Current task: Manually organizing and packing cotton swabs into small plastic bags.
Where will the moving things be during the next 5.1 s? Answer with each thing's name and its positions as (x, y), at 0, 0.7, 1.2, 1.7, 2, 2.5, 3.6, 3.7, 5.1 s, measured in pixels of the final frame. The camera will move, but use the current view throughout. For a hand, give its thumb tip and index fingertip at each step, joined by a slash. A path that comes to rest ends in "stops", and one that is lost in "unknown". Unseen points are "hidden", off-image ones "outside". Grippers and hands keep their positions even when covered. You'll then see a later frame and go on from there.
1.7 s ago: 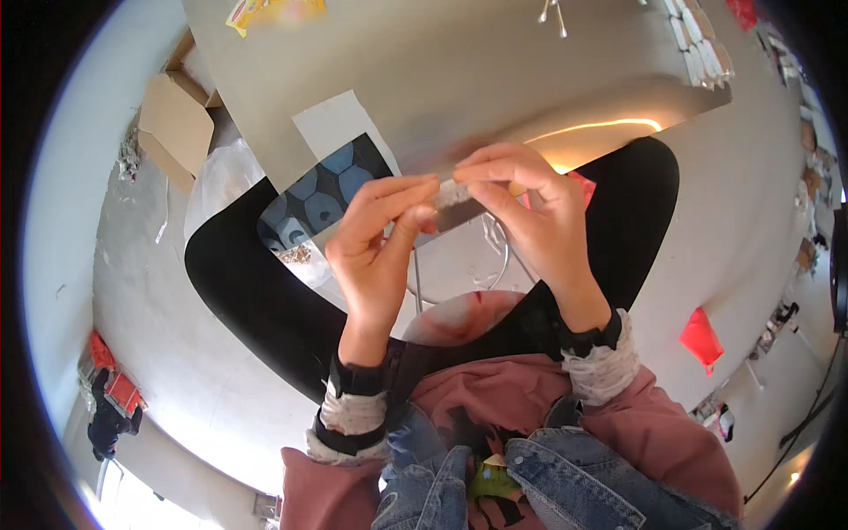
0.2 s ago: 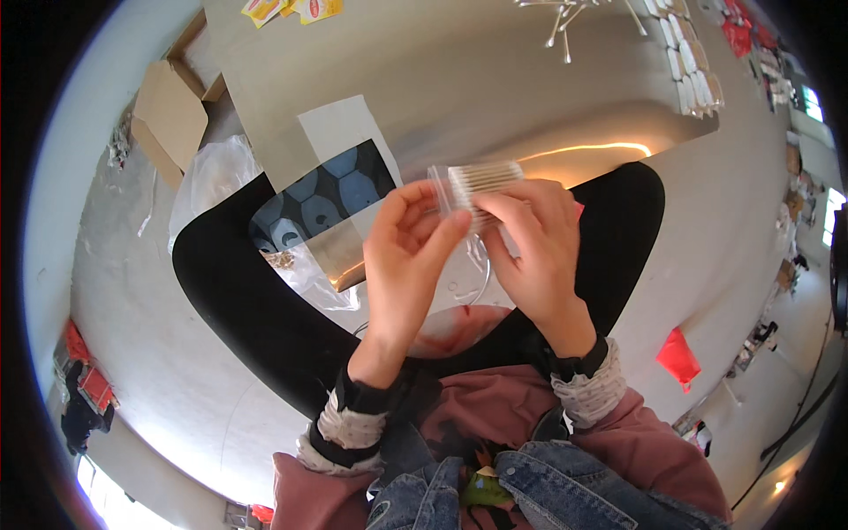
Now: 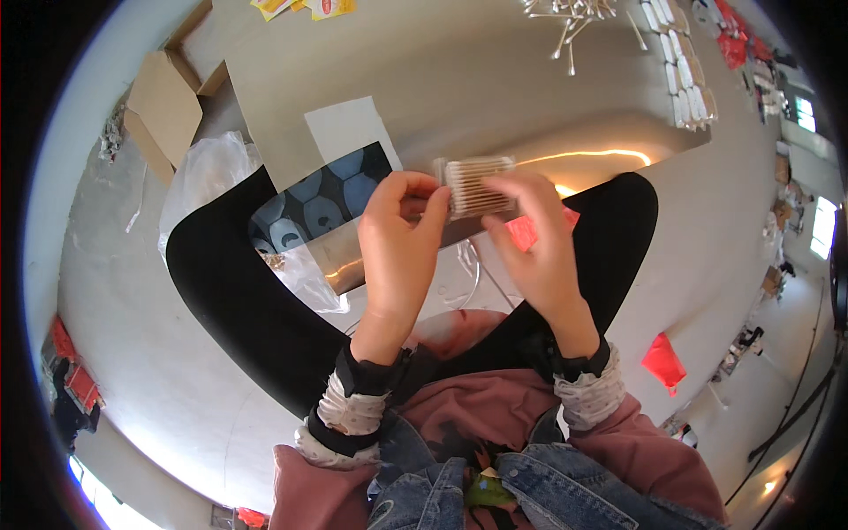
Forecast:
clear bag filled with cotton swabs: (477, 187) (463, 190) (458, 186) (453, 183) (471, 179) (472, 180) (446, 181) (446, 181) (436, 203)
left hand: (443, 194)/(435, 189) (446, 195)/(441, 197) (443, 192)/(438, 199) (442, 191)/(437, 197) (427, 195)/(408, 176) (503, 225)/(470, 146) (406, 201)/(393, 197) (405, 200)/(395, 196) (425, 215)/(418, 203)
right hand: (491, 218)/(488, 183) (472, 114)/(481, 77) (470, 119)/(480, 83) (459, 110)/(473, 76) (580, 112)/(594, 90) (622, 171)/(613, 145) (492, 191)/(501, 152) (491, 192)/(500, 151) (456, 213)/(464, 206)

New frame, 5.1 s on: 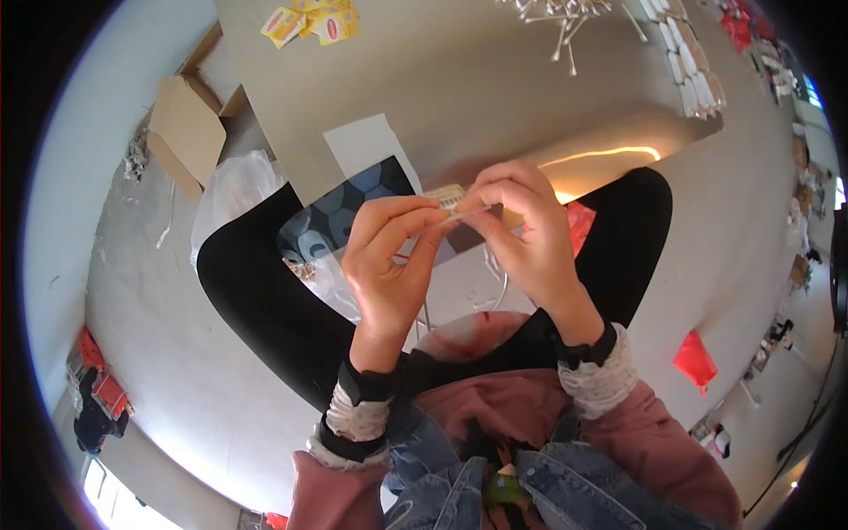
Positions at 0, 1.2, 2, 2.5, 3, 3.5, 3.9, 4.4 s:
clear bag filled with cotton swabs: (449, 203) (469, 377) (480, 487) (485, 464) (496, 472) (489, 445) (495, 454) (489, 446)
left hand: (440, 214)/(432, 203) (478, 379)/(454, 342) (476, 472)/(474, 464) (488, 457)/(476, 433) (486, 452)/(486, 440) (484, 458)/(476, 453) (509, 475)/(499, 459) (500, 463)/(487, 454)
right hand: (469, 210)/(475, 204) (507, 389)/(505, 372) (504, 470)/(476, 497) (492, 474)/(488, 466) (484, 475)/(477, 478) (501, 439)/(511, 420) (495, 432)/(491, 416) (497, 425)/(496, 401)

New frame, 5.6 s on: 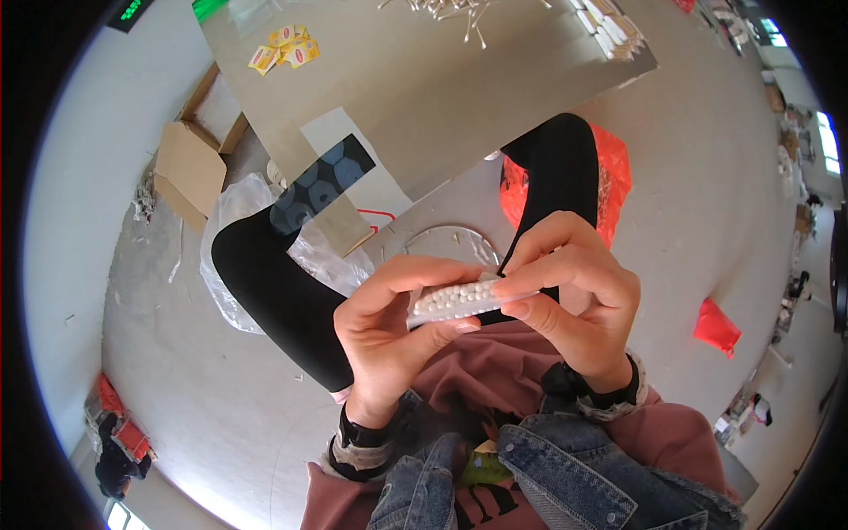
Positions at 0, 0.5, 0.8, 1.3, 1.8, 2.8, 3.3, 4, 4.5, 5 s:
clear bag filled with cotton swabs: (456, 298) (430, 203) (414, 177) (413, 176) (411, 176) (411, 167) (404, 172) (409, 162) (411, 173) (416, 175)
left hand: (474, 323)/(461, 271) (426, 232)/(413, 196) (406, 187)/(403, 168) (403, 182)/(405, 172) (388, 183)/(398, 167) (406, 190)/(401, 169) (406, 209)/(404, 197) (407, 190)/(402, 182) (408, 198)/(400, 190) (415, 201)/(411, 183)
right hand: (496, 309)/(502, 285) (464, 208)/(454, 200) (426, 172)/(427, 169) (419, 172)/(424, 167) unknown

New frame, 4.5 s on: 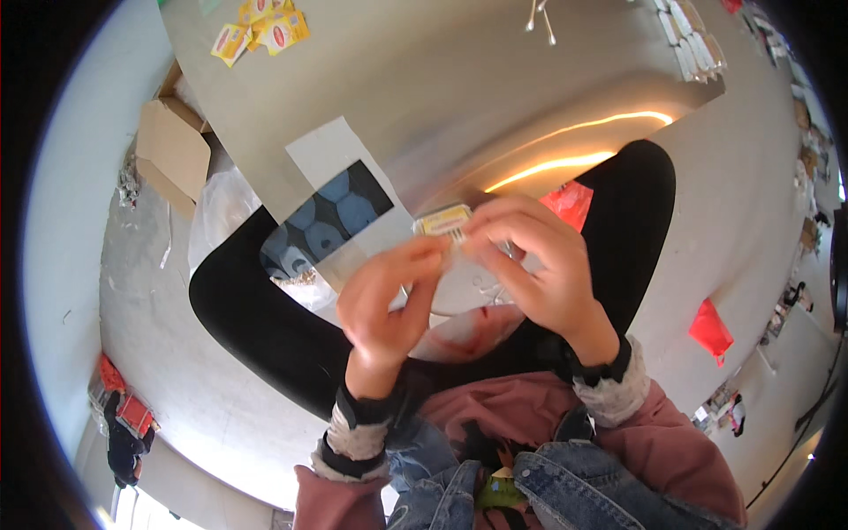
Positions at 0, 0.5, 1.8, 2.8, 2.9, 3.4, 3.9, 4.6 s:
clear bag filled with cotton swabs: (447, 227) (452, 227) (448, 218) (518, 343) (517, 351) (514, 296) (555, 263) (689, 22)
left hand: (438, 253)/(430, 248) (447, 257)/(445, 241) (431, 236)/(435, 225) (497, 368)/(488, 326) (496, 375)/(487, 342) (355, 256)/(395, 237) (375, 234)/(404, 227) (332, 241)/(347, 240)
right hand: (476, 242)/(478, 238) (478, 243)/(472, 237) (481, 229)/(475, 220) (540, 356)/(537, 327) (537, 362)/(534, 334) (553, 298)/(513, 307) (602, 281)/(566, 273) (702, 21)/(713, 35)

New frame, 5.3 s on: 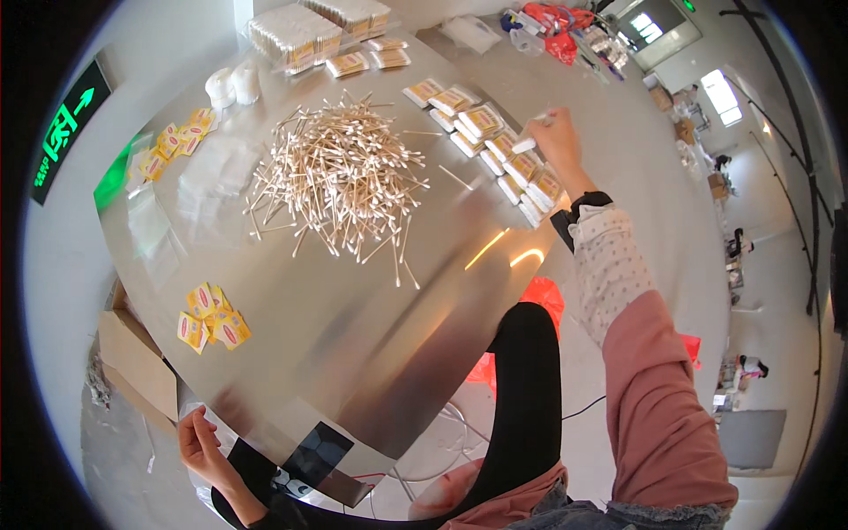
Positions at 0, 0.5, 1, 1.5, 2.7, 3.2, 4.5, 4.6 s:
clear bag filled with cotton swabs: (529, 140) (517, 138) (497, 134) stops
small empty clear plastic bag: hidden hidden hidden (213, 202) (408, 514) (407, 506) outside outside
left hand: (193, 414)/(202, 410) (193, 419)/(201, 414) (193, 401)/(197, 398) (179, 368)/(189, 367) (403, 527)/(405, 520) (400, 520)/(400, 521) outside outside
right hand: (530, 120)/(547, 114) (514, 122)/(519, 130) (470, 118)/(474, 103) (223, 241)/(223, 217) (432, 529)/(420, 504) outside/(426, 519) outside outside

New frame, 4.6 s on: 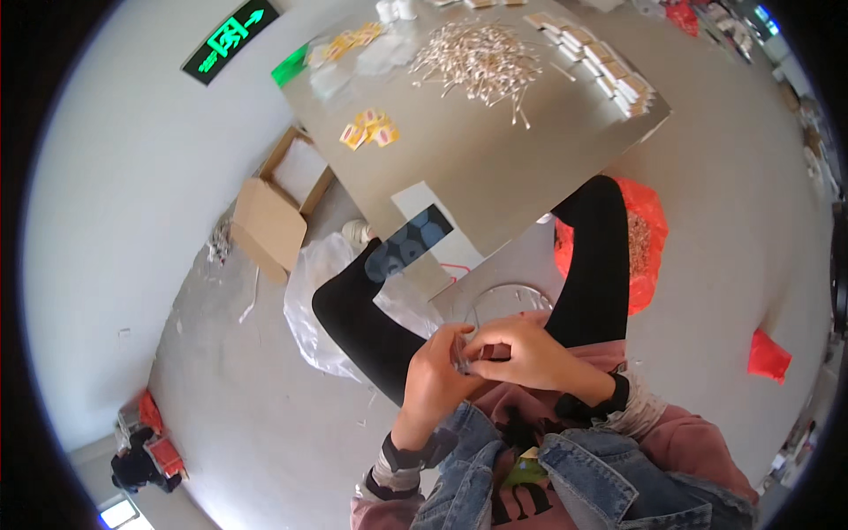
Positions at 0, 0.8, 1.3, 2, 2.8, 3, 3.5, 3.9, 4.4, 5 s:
small empty clear plastic bag: (461, 354) (494, 330) (502, 330) (527, 302) (525, 258) (528, 144) (496, 117) (513, 123) (501, 153) hidden
small bunch of loose cotton swabs: hidden hidden hidden hidden hidden hidden (474, 89) (481, 99) (471, 145) (478, 147)
left hand: (489, 365)/(470, 329) (397, 274)/(375, 247) (395, 275)/(374, 223) (396, 285)/(369, 235) (428, 258)/(405, 210) (477, 258)/(457, 215) (477, 105)/(454, 81) (485, 103)/(479, 94) (466, 169)/(464, 158) (502, 182)/(467, 146)
right hand: (476, 367)/(469, 353) (502, 337)/(494, 306) (511, 337)/(502, 303) (524, 313)/(516, 284) (522, 272)/(515, 239) (528, 154)/(525, 127) (495, 124)/(491, 98) (509, 132)/(506, 108) (501, 161)/(498, 146) (498, 143)/(490, 129)

